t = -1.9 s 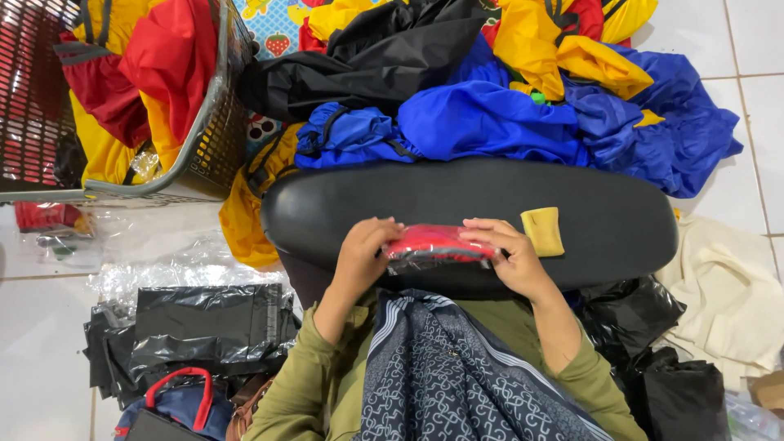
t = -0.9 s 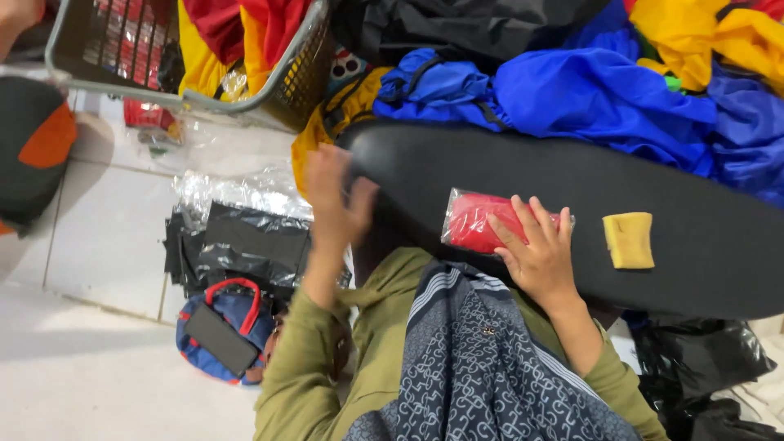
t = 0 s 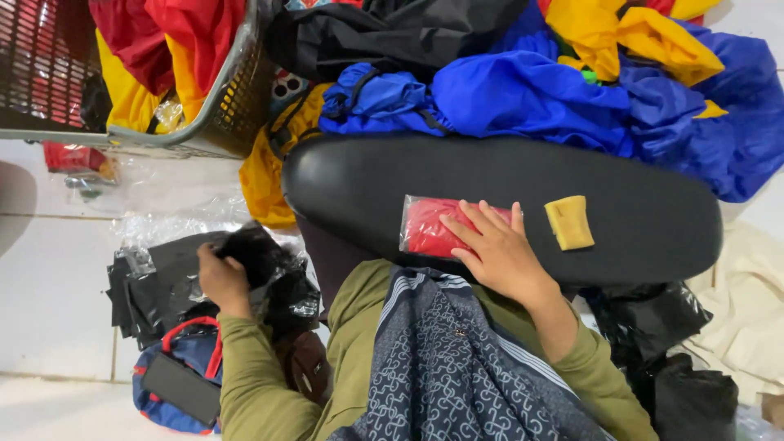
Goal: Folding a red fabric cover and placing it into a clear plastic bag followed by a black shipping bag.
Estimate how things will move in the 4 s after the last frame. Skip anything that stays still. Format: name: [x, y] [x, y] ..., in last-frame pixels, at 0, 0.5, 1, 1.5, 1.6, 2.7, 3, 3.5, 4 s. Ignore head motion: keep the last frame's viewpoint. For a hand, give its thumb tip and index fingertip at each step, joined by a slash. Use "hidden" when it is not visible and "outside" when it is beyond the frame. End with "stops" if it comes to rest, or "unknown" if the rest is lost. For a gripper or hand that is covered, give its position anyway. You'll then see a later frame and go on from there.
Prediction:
folded red cover in clear plastic bag: [456, 229] [467, 236] [459, 256] [519, 262] [509, 260] [501, 290] [488, 273] [473, 253] hidden
black plastic shipping bag: [249, 263] [253, 190] [279, 162] [407, 181] [420, 174] [429, 173] [442, 167] [433, 177] [457, 203]
left hand: [224, 263]/[212, 247] [233, 193]/[244, 171] [316, 196]/[336, 158] [466, 227]/[476, 182] [482, 222]/[495, 202] [518, 280]/[553, 262] [440, 218]/[368, 178] [454, 196]/[440, 193] [464, 234]/[462, 219]
right hand: [450, 251]/[445, 222] [427, 248]/[422, 215] [457, 250]/[468, 237] [541, 269]/[519, 219] [523, 259]/[496, 212] [491, 260]/[488, 227] [494, 257]/[500, 220] [496, 268]/[500, 239] [517, 279]/[517, 241]

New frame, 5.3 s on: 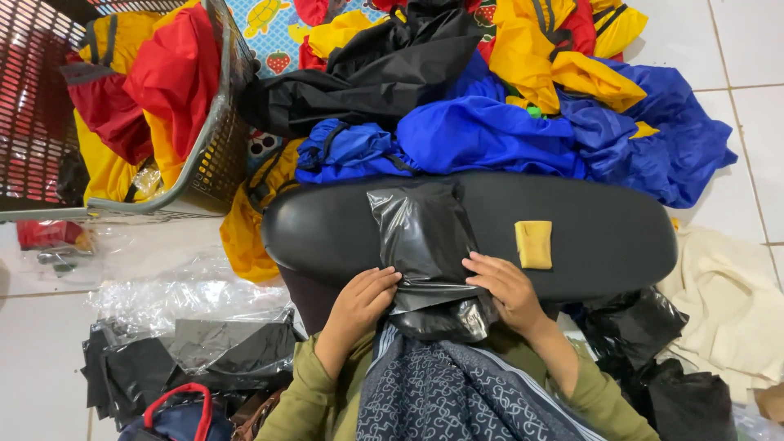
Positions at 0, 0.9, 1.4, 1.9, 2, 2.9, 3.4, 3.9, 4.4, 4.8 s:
black plastic shipping bag: [428, 251] [440, 247] [440, 246] [440, 237] [439, 237] [436, 231] [435, 230] [426, 232] [432, 231] [449, 239]
left hand: [393, 288]/[399, 286] [406, 269]/[410, 250] [398, 263]/[416, 245] [464, 261]/[470, 225] [462, 260]/[468, 223] [440, 239]/[445, 204] [440, 235]/[443, 202] [351, 200]/[364, 176] [420, 231]/[400, 189] [432, 220]/[423, 185]
right hand: [482, 287]/[464, 278] [484, 269]/[482, 261] [486, 259]/[486, 242] [484, 251]/[478, 234] [478, 250]/[476, 235] [433, 262]/[443, 220] [422, 287]/[440, 218] [425, 264]/[441, 208] [479, 228]/[468, 254] [427, 250]/[446, 207]

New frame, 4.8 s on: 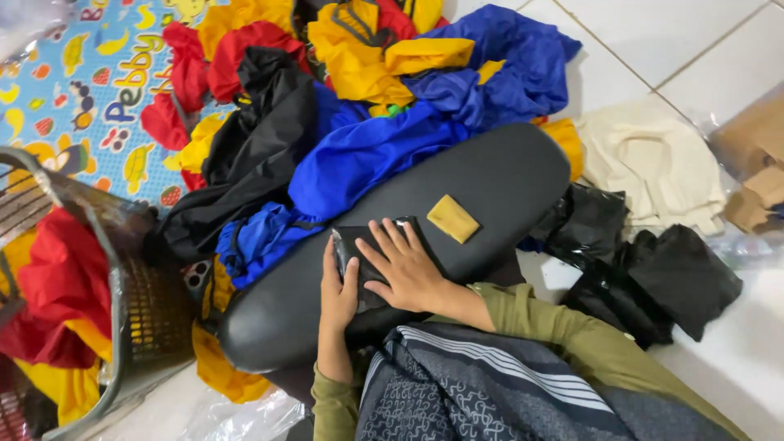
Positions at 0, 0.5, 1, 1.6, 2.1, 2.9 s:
black plastic shipping bag: [377, 263] [374, 257] [410, 258] [589, 210] [577, 226] hidden
left hand: [351, 258]/[330, 232] [353, 264]/[333, 242] [330, 293]/[332, 249] [344, 277]/[341, 242] [350, 276]/[343, 245] [292, 182]/[272, 154]
right hand: [365, 283]/[356, 240] [367, 285]/[359, 241] [442, 253]/[459, 189] [608, 196]/[636, 191] [554, 198]/[558, 188] [447, 89]/[441, 73]

